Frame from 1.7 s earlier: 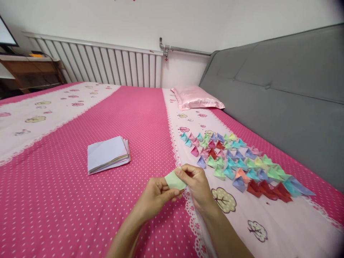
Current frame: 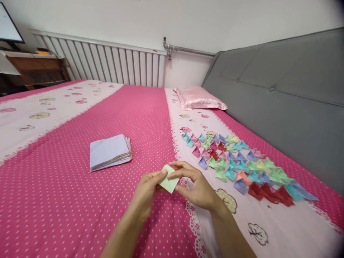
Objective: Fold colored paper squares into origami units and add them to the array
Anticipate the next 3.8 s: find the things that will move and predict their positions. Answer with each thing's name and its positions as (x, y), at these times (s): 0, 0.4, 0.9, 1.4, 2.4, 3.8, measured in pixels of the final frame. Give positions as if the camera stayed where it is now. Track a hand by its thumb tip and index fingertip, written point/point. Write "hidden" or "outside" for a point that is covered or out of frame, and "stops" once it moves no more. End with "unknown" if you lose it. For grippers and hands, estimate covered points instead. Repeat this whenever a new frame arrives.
light green folded paper: (170, 179) (171, 179) (173, 177) (175, 178) (177, 184) (175, 182)
left hand: (169, 170)/(172, 179) (170, 171)/(173, 180) (174, 176)/(179, 181) (175, 174)/(179, 186) (177, 177)/(177, 192) (177, 177)/(173, 193)
right hand: (180, 186)/(168, 178) (175, 182)/(168, 178) (173, 176)/(171, 176) (176, 171)/(181, 168) (176, 171)/(175, 175) (177, 174)/(174, 166)

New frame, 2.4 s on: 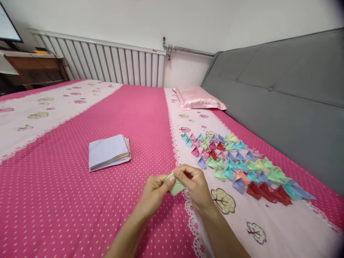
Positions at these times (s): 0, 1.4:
right hand: (175, 171)/(173, 175) (175, 174)/(173, 166)

